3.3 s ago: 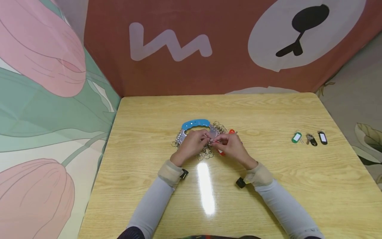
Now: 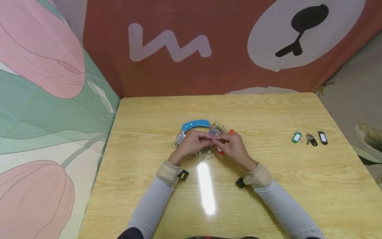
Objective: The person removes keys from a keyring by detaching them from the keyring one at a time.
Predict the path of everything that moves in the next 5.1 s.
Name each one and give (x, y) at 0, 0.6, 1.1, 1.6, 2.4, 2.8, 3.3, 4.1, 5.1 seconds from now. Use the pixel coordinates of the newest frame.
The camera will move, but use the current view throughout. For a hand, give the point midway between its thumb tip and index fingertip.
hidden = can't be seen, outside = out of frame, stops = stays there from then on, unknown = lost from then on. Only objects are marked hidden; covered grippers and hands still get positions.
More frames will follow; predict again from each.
key with red label tag: (219, 150) (220, 150) (220, 149) (219, 150) (219, 150) (220, 150) (220, 148) (219, 150) (234, 144)
right hand: (214, 142) (214, 142) (216, 141) (214, 142) (215, 142) (215, 141) (217, 140) (215, 142) (232, 135)

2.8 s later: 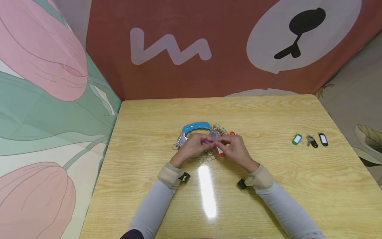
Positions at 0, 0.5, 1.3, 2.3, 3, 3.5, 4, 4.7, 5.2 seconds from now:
key with red label tag: (220, 151) (221, 150) (220, 151) (234, 145) (280, 138) stops
right hand: (215, 143) (217, 142) (215, 143) (232, 137) (278, 130) (281, 133) (265, 132) (230, 150) (227, 148)

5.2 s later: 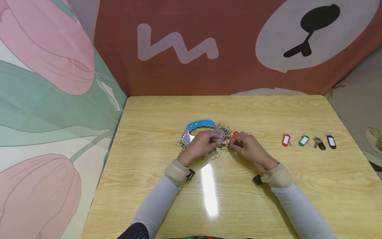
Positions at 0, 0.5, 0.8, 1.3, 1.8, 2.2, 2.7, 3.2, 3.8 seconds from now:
left hand: (222, 142) (227, 142) (226, 143) (226, 139) stops
right hand: (231, 147) (227, 143) stops

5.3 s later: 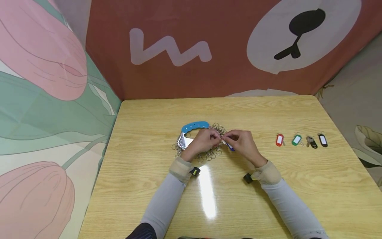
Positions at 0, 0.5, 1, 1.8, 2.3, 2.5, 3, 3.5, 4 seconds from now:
key with blue label tag: (230, 147) (231, 147) (230, 147) hidden hidden hidden (229, 147) (232, 147) (263, 146)
right hand: (224, 138) (225, 139) (224, 139) (223, 139) (222, 140) (223, 140) (224, 141) (226, 140) (257, 139)

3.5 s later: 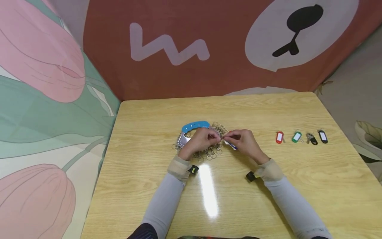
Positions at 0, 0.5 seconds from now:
key with blue label tag: (232, 145) (263, 144)
right hand: (226, 139) (257, 137)

